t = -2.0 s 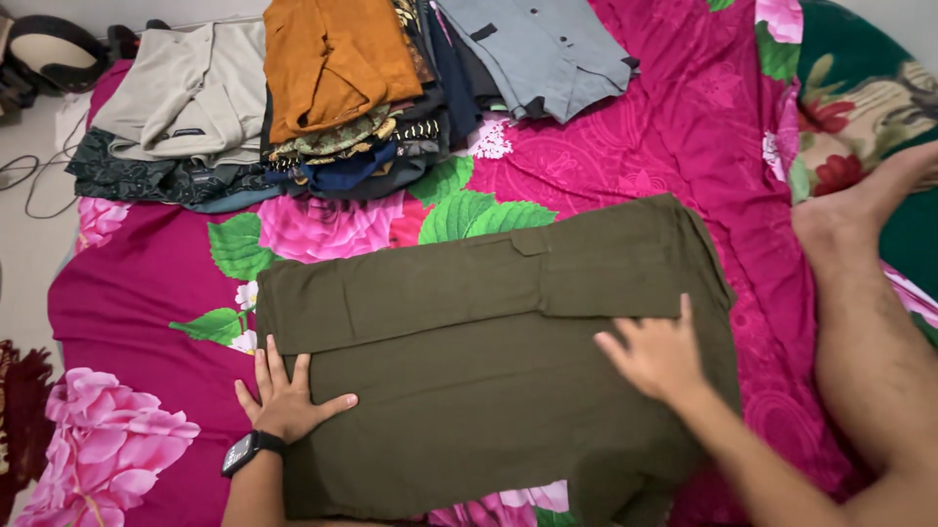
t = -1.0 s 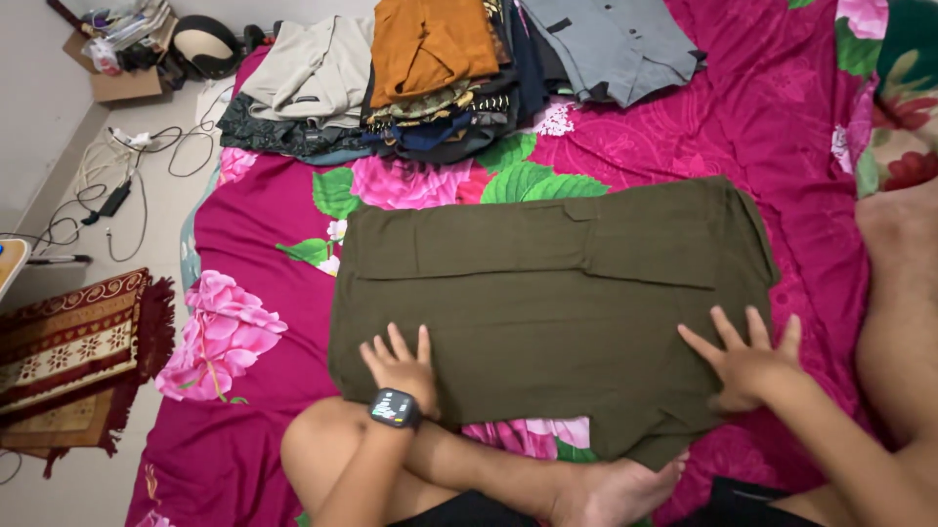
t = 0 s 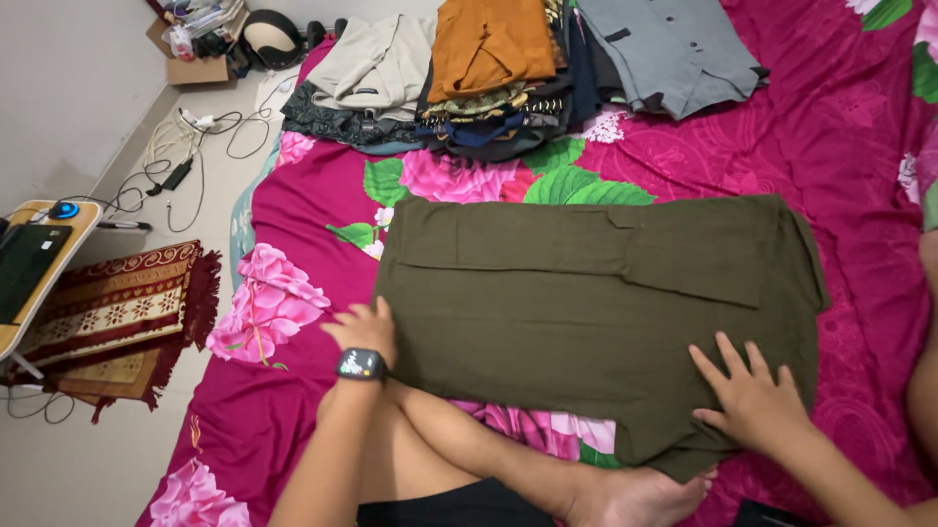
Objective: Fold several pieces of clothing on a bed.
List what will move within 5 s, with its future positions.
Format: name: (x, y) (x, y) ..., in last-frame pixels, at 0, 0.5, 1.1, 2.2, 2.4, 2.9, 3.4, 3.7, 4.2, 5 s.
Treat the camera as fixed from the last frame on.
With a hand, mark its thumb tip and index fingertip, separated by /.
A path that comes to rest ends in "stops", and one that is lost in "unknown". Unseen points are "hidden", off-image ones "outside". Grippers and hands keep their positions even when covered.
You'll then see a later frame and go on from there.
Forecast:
olive green shirt: (601, 312) (601, 312) (588, 306) (583, 280) (590, 263) (602, 248) (591, 257) (600, 266) (598, 298) (598, 298)
left hand: (383, 328)/(379, 300) (512, 400)/(514, 391) (452, 373)/(452, 369) (394, 317)/(397, 310) (398, 287)/(402, 280) (405, 261)/(384, 237) (473, 319)/(475, 312) (451, 315)/(453, 310) (547, 331)/(550, 303) (417, 331)/(403, 283)
right hand: (695, 412)/(691, 349) (600, 449)/(619, 407) (682, 424)/(679, 400) (762, 301)/(757, 291) (765, 240)/(761, 231) (764, 207)/(784, 189) (719, 345)/(714, 321) (748, 353)/(734, 335) (582, 330)/(578, 302) (549, 331)/(559, 291)

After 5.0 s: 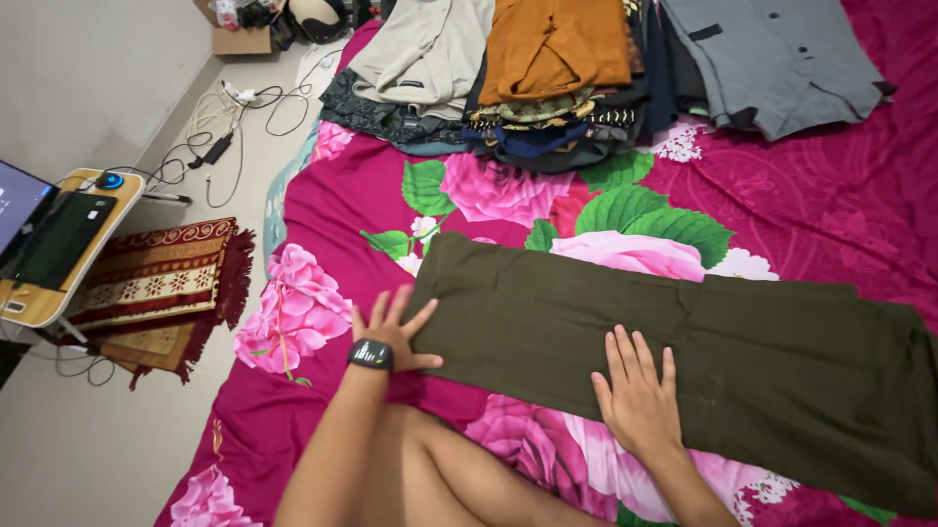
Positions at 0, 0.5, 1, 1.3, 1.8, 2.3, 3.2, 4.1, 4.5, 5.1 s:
left hand: (448, 358)/(437, 302) (588, 384)/(599, 331) (440, 362)/(439, 292) (562, 383)/(576, 322) (456, 387)/(469, 302) (464, 388)/(470, 303) (470, 386)/(472, 299) (456, 317)/(442, 280) (572, 339)/(560, 293) (584, 351)/(582, 309)
right hand: (595, 379)/(611, 335) (596, 376)/(612, 333) (591, 376)/(608, 334) (596, 376)/(614, 336) (593, 375)/(610, 334) (493, 357)/(504, 311) (607, 378)/(630, 331) (613, 373)/(638, 330) (610, 373)/(636, 330) (737, 413)/(749, 363)

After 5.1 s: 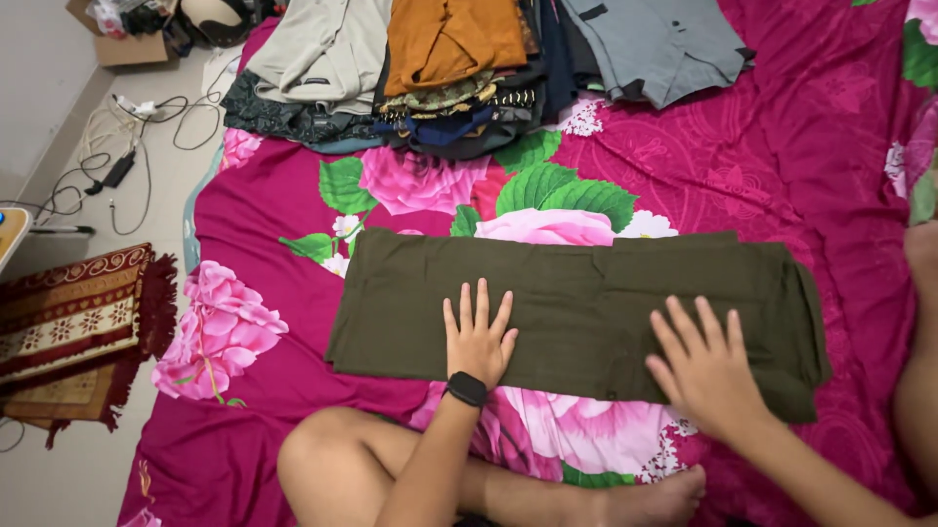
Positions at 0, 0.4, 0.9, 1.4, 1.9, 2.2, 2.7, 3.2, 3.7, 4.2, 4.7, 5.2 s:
left hand: (516, 330)/(508, 290) (548, 336)/(535, 291) (629, 257)/(607, 226) (651, 252)/(651, 217) (656, 254)/(661, 230) (665, 369)/(661, 316) (661, 380)/(662, 328) (661, 382)/(664, 342) (655, 383)/(660, 337) (669, 397)/(672, 339) (662, 400)/(670, 338) (628, 396)/(614, 316)
right hand: (650, 362)/(654, 316) (639, 386)/(640, 335) (636, 389)/(633, 333) (648, 372)/(645, 325) (671, 358)/(681, 318) (654, 359)/(663, 308) (753, 354)/(771, 349) (728, 320)/(750, 315) (664, 355)/(675, 317) (737, 410)/(741, 345) (673, 401)/(699, 399) (742, 418)/(775, 418)

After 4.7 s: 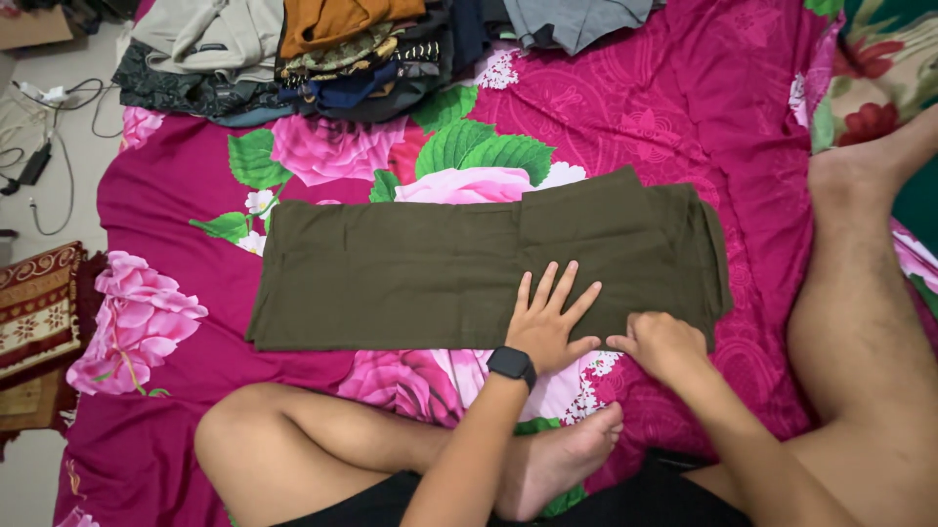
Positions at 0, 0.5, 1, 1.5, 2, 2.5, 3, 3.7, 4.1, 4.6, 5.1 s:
left hand: (596, 344)/(599, 284) (564, 345)/(545, 267) (566, 343)/(547, 272) (443, 341)/(448, 294) (313, 334)/(304, 275) (531, 316)/(524, 271) (356, 286)/(343, 252) (594, 292)/(601, 257) (575, 239)/(572, 206) (583, 192)/(575, 179) (649, 265)/(663, 233)
right hand: (610, 344)/(635, 340) (674, 354)/(706, 350) (589, 328)/(604, 284) (576, 347)/(574, 295) (578, 344)/(578, 293) (583, 346)/(585, 298) (586, 344)/(588, 296) (598, 329)/(599, 295) (600, 296)/(611, 255) (610, 304)/(612, 252) (611, 298)/(629, 257)

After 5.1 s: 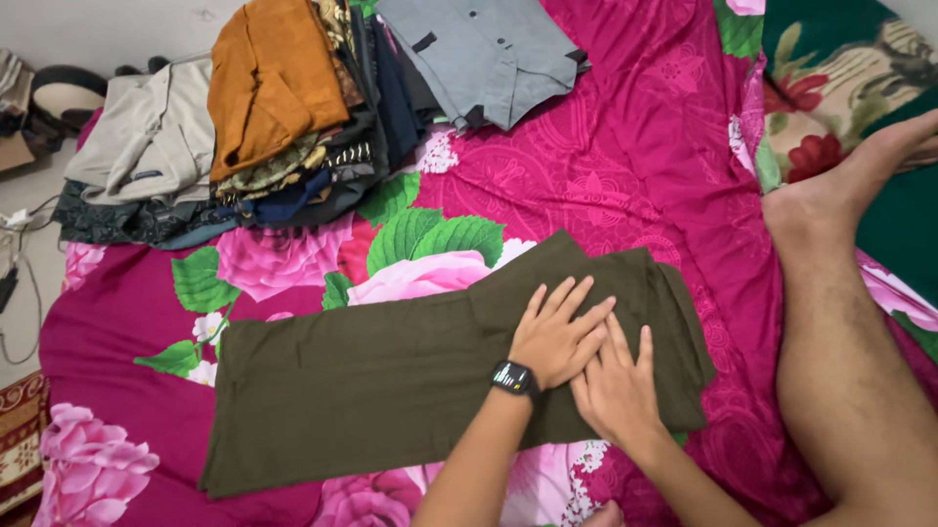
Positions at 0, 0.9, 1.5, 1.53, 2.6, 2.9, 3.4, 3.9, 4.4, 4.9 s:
olive green shirt: (462, 373) (462, 373) (448, 384) (448, 386) (444, 379) stops
left hand: (602, 338)/(612, 302) (516, 284)/(488, 249) (539, 324)/(537, 313) (544, 337)/(543, 327) (542, 384)/(534, 375) (570, 383)/(563, 335) (569, 375)/(556, 326) (554, 362)/(545, 319) (568, 375)/(562, 333) (555, 380)/(515, 329)
right hand: (572, 373)/(584, 328) (589, 346)/(615, 297) (689, 297)/(687, 296) (698, 298)/(695, 299) (627, 332)/(640, 302) (609, 349)/(616, 320) (578, 357)/(583, 308) (564, 361)/(563, 316) (573, 368)/(572, 324) (575, 356)/(600, 306)

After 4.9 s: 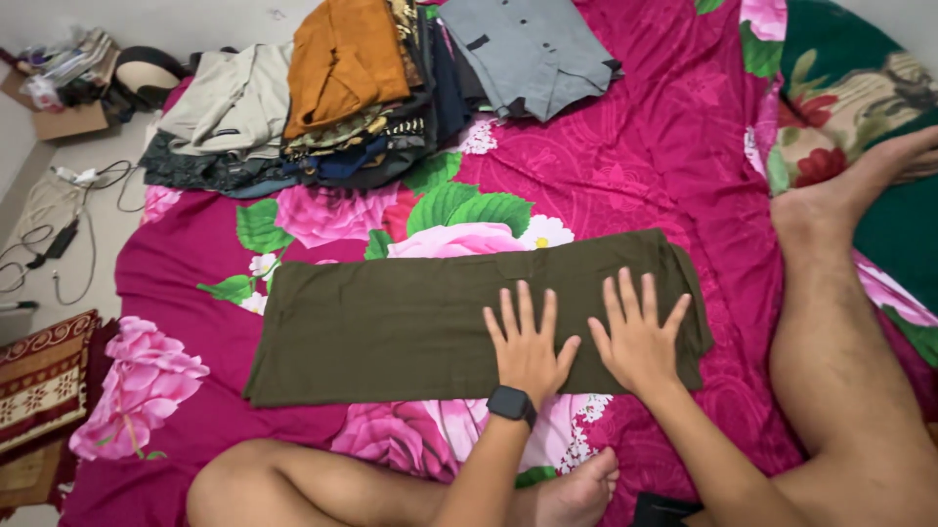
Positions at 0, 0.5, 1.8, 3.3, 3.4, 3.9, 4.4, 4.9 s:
olive green shirt: (479, 324) (479, 324) (508, 332) (569, 318) (579, 325) (580, 317) (570, 326) (571, 330)
left hand: (575, 338)/(542, 290) (380, 318)/(354, 288) (339, 306)/(321, 302) (580, 260)/(566, 236) (666, 288)/(648, 254) (472, 307)/(455, 293) (463, 270)/(448, 260) (463, 274)/(461, 270)
right hand: (593, 323)/(619, 280) (593, 329)/(609, 288) (605, 331)/(621, 292) (648, 290)/(639, 285) (690, 277)/(651, 285) (665, 280)/(652, 271) (644, 289)/(654, 273) (648, 292)/(652, 280)

